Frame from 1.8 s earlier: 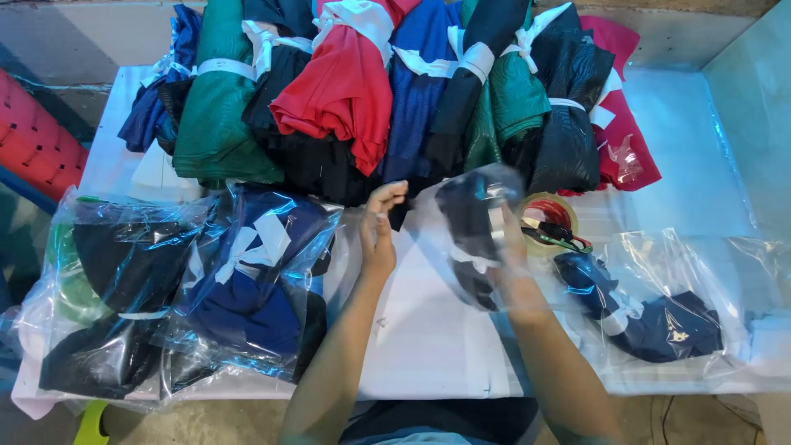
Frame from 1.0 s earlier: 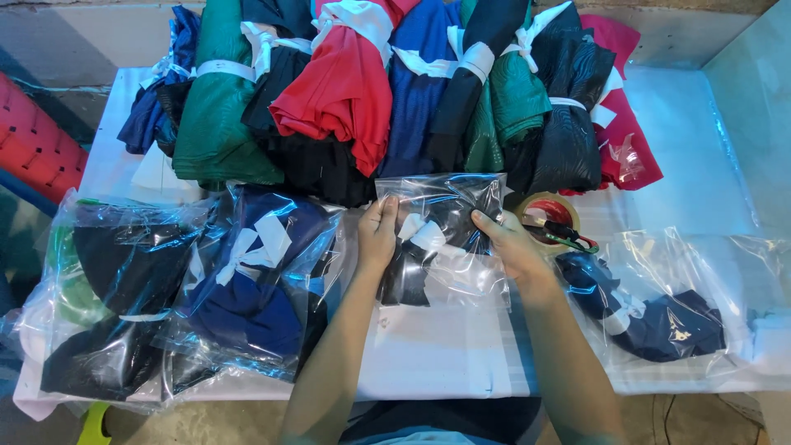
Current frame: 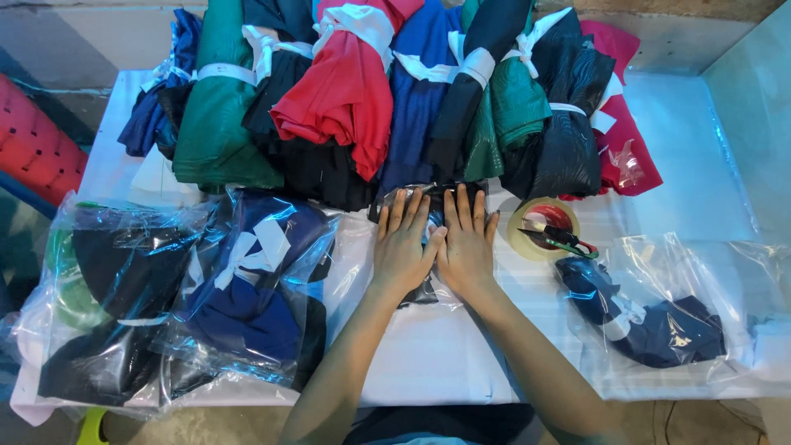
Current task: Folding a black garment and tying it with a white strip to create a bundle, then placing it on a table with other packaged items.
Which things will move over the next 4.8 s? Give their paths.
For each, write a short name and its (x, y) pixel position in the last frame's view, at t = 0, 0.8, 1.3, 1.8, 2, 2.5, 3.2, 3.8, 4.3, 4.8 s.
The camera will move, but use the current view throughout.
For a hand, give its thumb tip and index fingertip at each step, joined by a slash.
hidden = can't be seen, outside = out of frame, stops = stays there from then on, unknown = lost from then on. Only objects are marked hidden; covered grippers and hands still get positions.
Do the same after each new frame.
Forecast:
clear bag with black fabric bundle: (433, 244) (438, 248) (427, 242) (402, 253) (415, 249) (434, 246) (433, 240) (434, 241) (440, 233) (443, 256)
thread snips: (561, 240) (561, 240) (561, 240) (561, 240) (561, 240) (561, 240) (561, 240) (525, 233) (528, 235) (541, 274)
left hand: (444, 229)/(428, 197) (437, 230)/(427, 203) (408, 228)/(416, 217) (360, 204)/(397, 214) (374, 210)/(391, 215) (397, 230)/(391, 217) (405, 212)/(393, 213) (402, 210)/(391, 209) (399, 214)/(392, 211) (404, 219)/(407, 212)
right hand: (434, 227)/(447, 193) (456, 215)/(478, 186) (470, 255)/(464, 196) (448, 220)/(449, 201) (451, 219)/(465, 199) (473, 217)/(478, 200) (478, 212)/(491, 210) (515, 244)/(525, 217) (518, 222)/(521, 206) (464, 235)/(459, 229)

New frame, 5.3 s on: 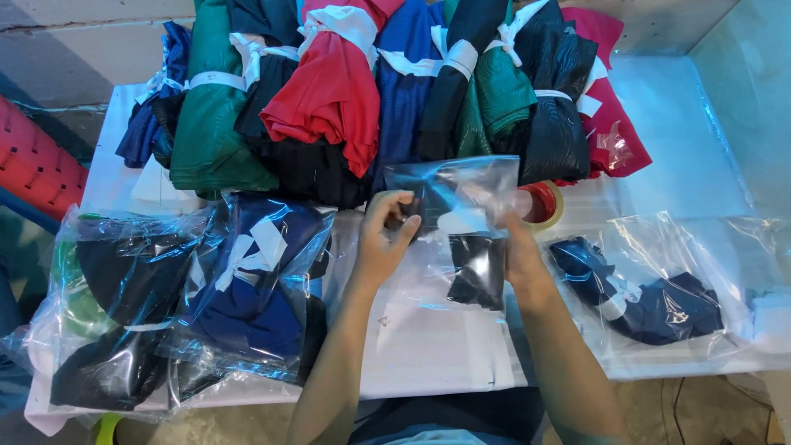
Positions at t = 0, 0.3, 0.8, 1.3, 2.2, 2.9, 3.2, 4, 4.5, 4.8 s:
clear bag with black fabric bundle: (455, 231) (408, 241) (419, 244) (427, 232) (647, 250) (638, 278) (636, 282) stops
left hand: (418, 215)/(411, 192) (350, 216)/(397, 209) (364, 208)/(390, 208) (399, 226)/(397, 205) (642, 217)/(661, 191) (640, 299)/(658, 266) (655, 353)/(678, 292) (394, 192)/(404, 195) (411, 199)/(413, 206) (410, 198)/(412, 203)
right hand: (502, 191)/(458, 202) (485, 238)/(438, 217) (452, 214)/(453, 216) (503, 201)/(475, 199) (447, 217)/(426, 221) (436, 225)/(415, 223) (437, 225)/(415, 225) (426, 238)/(417, 242) (424, 223)/(419, 225) (447, 159)/(441, 156)

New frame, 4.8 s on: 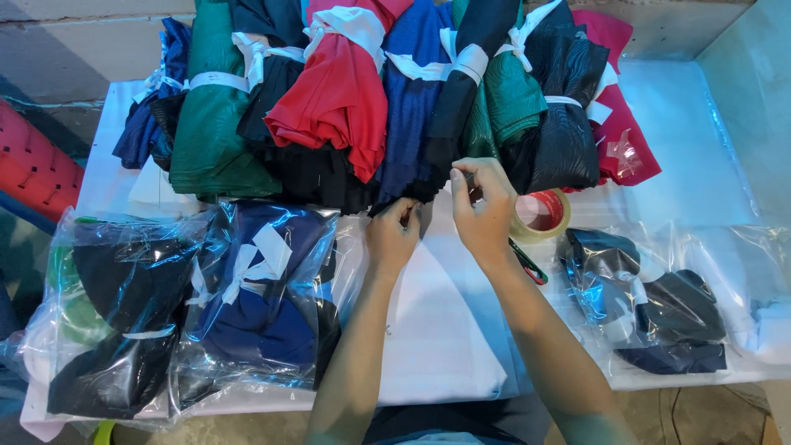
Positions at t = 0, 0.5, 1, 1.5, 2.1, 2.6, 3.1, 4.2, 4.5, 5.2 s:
black garment: (466, 74) (459, 96) (416, 209) (434, 228) (431, 227) (401, 220) (366, 206) (396, 209) (402, 213) (407, 213)
white fabric strip: (471, 63) (462, 80) (420, 213) (438, 220) (437, 226) (398, 208) (360, 209) (394, 212) (401, 216) (408, 217)
left hand: (418, 203)/(419, 208) (411, 197)/(418, 200) (399, 200)/(403, 189) (435, 215)/(428, 187) (433, 205)/(426, 187) (411, 220)/(416, 205) (393, 212)/(413, 201) (379, 205)/(382, 179) (397, 201)/(389, 175) (406, 202)/(400, 178)
right hand: (459, 167)/(453, 164) (459, 143)/(453, 113) (447, 213)/(439, 225) (436, 212)/(441, 206) (451, 200)/(449, 217) (448, 206)/(444, 227) (386, 341)/(388, 334) (469, 184)/(469, 169) (477, 191)/(485, 173) (466, 200)/(473, 182)

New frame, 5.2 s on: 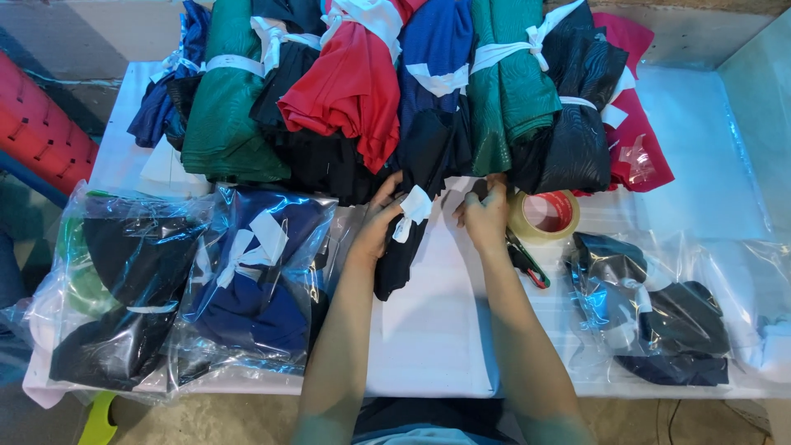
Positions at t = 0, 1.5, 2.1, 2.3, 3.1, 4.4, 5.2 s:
black garment: (412, 205) (424, 213) (405, 211) (411, 208) (414, 209) (429, 206) (429, 204)
white fabric strip: (413, 209) (424, 212) (440, 199) (432, 197) (422, 213) (430, 222) (429, 213)
left hand: (411, 193)/(408, 169) (420, 194)/(401, 190) (394, 186)/(388, 188) (397, 184)/(394, 185) (396, 184)/(399, 181) (426, 205)/(424, 176) (409, 208)/(412, 188)
right hand: (472, 196)/(480, 178) (437, 209)/(432, 207) (507, 187)/(502, 185) (476, 191)/(468, 192) (440, 212)/(435, 206) (442, 211)/(441, 209) (446, 207)/(443, 199)

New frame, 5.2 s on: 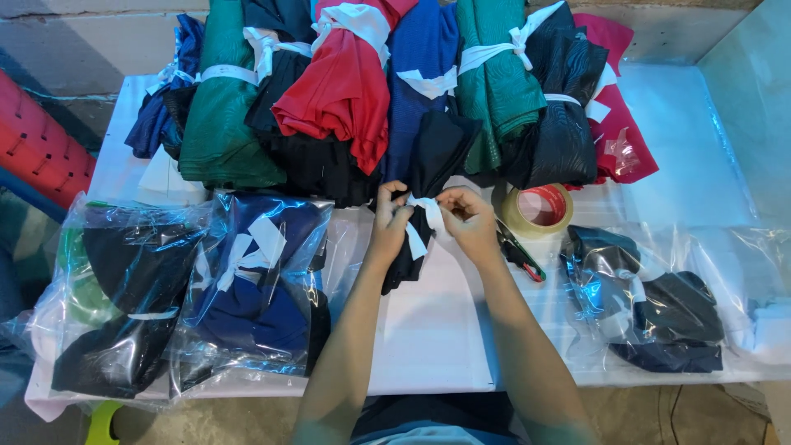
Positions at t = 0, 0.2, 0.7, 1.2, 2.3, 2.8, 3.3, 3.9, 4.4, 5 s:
thread snips: (519, 253) (519, 253) (519, 253) (497, 244) (544, 196) stops
black garment: (424, 204) (427, 203) (430, 205) (426, 205) (432, 209) (430, 208) (431, 210) (433, 210) (438, 217) (442, 232)
white fabric strip: (424, 213) (426, 214) (431, 213) (431, 214) (432, 220) (442, 214) (443, 212) (436, 216) (441, 220) (452, 218)
left hand: (404, 209)/(406, 189) (415, 207)/(425, 194) (422, 211)/(427, 200) (416, 211)/(422, 200) (419, 210)/(428, 202) (424, 210)/(424, 208) (425, 210)/(425, 212) (427, 213)/(425, 215) (431, 218)/(430, 209) (440, 219)/(430, 229)
right hand: (440, 206)/(437, 198) (432, 206)/(428, 195) (443, 199)/(439, 196) (504, 255)/(503, 249) (438, 214)/(443, 219) (461, 202)/(452, 192) (450, 217)/(440, 224) (444, 209)/(444, 212) (458, 206)/(453, 201) (482, 204)/(483, 200)

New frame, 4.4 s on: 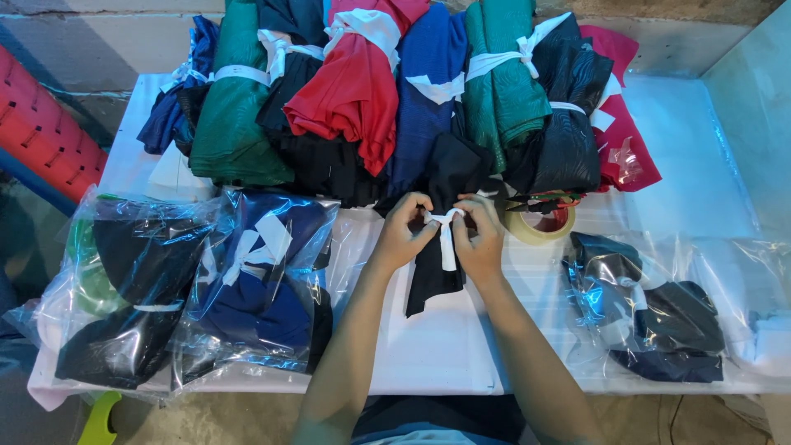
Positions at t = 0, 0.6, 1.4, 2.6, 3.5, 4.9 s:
black garment: (441, 220) (445, 234) (445, 244) (436, 259) (428, 255) (430, 262)
white fabric strip: (444, 222) (455, 221) (436, 211) (512, 227) (506, 220) (505, 231)
left hand: (434, 220)/(433, 212) (443, 222)/(433, 231) (417, 200)/(421, 206) (419, 211)/(417, 207) (469, 251)/(461, 238) (436, 226)/(435, 211)
right hand: (461, 210)/(456, 204) (485, 208)/(486, 204) (496, 203)/(477, 207) (522, 233)/(530, 223) (504, 205)/(505, 191) (460, 228)/(476, 224)

